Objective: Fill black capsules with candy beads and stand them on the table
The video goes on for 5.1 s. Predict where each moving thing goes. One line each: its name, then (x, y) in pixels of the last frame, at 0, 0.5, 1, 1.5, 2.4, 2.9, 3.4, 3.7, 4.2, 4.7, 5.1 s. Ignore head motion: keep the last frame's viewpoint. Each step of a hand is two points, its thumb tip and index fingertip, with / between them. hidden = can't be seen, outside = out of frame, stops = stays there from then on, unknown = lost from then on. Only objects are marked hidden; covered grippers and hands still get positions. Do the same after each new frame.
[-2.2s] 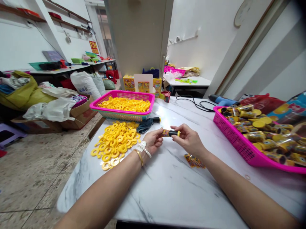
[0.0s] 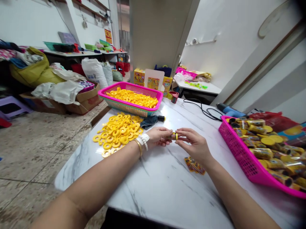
black capsule with yellow cap: (173, 136) (175, 136) (176, 134) (175, 136) (177, 137) (177, 141) (176, 140) (175, 141) (178, 138) (177, 142) (180, 149)
printed yellow label sleeve: (171, 136) (173, 135) (176, 133) (174, 135) (176, 137) (176, 141) (175, 139) (174, 140) (177, 138) (176, 142) (179, 148)
left hand: (177, 132)/(174, 136) (180, 138)/(179, 135) (177, 138)/(176, 134) (176, 132)/(173, 133) (178, 129)/(177, 143) (179, 131)/(177, 140) (178, 131)/(174, 140) (176, 129)/(175, 141) (178, 131)/(177, 140) (178, 129)/(177, 142) (185, 134)/(183, 153)
right hand: (178, 141)/(176, 134) (177, 137)/(176, 137) (179, 137)/(177, 136) (177, 136)/(176, 134) (180, 139)/(179, 133) (182, 141)/(183, 139) (181, 141)/(181, 137) (180, 140)/(177, 135) (182, 138)/(181, 135) (181, 143)/(180, 138) (185, 152)/(183, 147)

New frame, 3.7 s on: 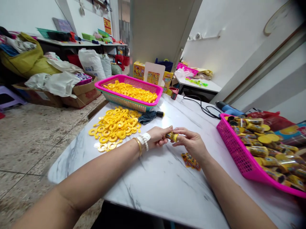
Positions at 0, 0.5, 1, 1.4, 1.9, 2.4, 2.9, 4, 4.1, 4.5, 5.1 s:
black capsule with yellow cap: (173, 137) (176, 134) (175, 138) (178, 145) (202, 182) (212, 216) outside hidden hidden hidden hidden
printed yellow label sleeve: (172, 136) (175, 133) (174, 137) (177, 144) (201, 181) (210, 215) outside hidden hidden hidden hidden
printed yellow label sleeve: hidden hidden hidden hidden hidden hidden hidden (184, 149) (181, 146) (175, 128) (173, 130)
left hand: (175, 125)/(173, 137) (176, 126)/(175, 136) (176, 124)/(175, 137) (184, 130)/(180, 149) (209, 176)/(197, 178) (218, 210)/(203, 201) (206, 208)/(192, 206) (185, 145)/(178, 146) (183, 144)/(178, 145) (169, 123)/(168, 128) (175, 130)/(172, 131)
right hand: (178, 136)/(175, 131) (181, 134)/(179, 130) (179, 139)/(178, 133) (182, 148)/(181, 143) (201, 189)/(207, 178) (215, 227)/(218, 212) outside (186, 148)/(186, 149) (183, 143)/(182, 142) (178, 126)/(177, 133) (176, 130)/(173, 135)

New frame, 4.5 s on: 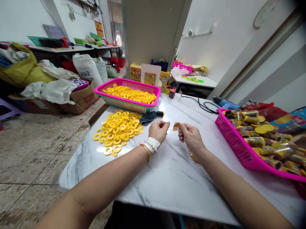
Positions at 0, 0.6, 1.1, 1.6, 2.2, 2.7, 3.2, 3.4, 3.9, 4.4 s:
black capsule with yellow cap: (160, 114) (160, 114) (159, 114) (178, 127) (180, 130) (179, 132) stops
printed yellow label sleeve: (176, 127) (175, 129) (168, 124) (169, 125) (171, 129) (174, 130) (176, 134) stops
left hand: (170, 123)/(170, 127) (177, 129)/(174, 130) (167, 122)/(165, 124) (168, 127)/(170, 126) (171, 127)/(172, 127) (175, 127)/(173, 129) (184, 137)/(180, 135) (183, 132)/(180, 135) (183, 137)/(179, 133) (181, 130)/(178, 130)
right hand: (178, 124)/(178, 131) (177, 129)/(175, 134) (162, 115)/(161, 110) (184, 128)/(181, 124) (183, 132)/(181, 126) (182, 134)/(182, 130) (182, 138)/(180, 131) stops

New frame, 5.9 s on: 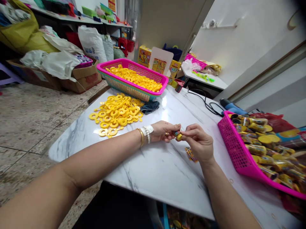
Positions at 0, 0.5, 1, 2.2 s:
black capsule with yellow cap: (177, 135) (176, 134) (197, 144) hidden
printed yellow label sleeve: (176, 134) (175, 134) (196, 142) hidden
blue basket of labelled capsules: (186, 218) (186, 218) (186, 218) (198, 218)
left hand: (185, 125)/(179, 135) (184, 122)/(178, 134) (206, 138)/(196, 144) (179, 198)/(170, 194)
right hand: (183, 137)/(184, 134) (180, 138)/(181, 135) (202, 150)/(202, 140) outside

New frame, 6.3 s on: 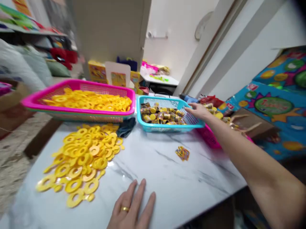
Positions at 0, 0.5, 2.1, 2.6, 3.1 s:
pile of printed label sleeves: (183, 153) (183, 153) (237, 160) (256, 164) (256, 164)
blue basket of labelled capsules: (167, 114) (202, 128) outside stops
left hand: (140, 212)/(153, 195) outside/(159, 199) unknown
right hand: (187, 108)/(188, 104) (184, 131)/(180, 123) (234, 160)/(235, 161) (271, 193)/(267, 184) outside

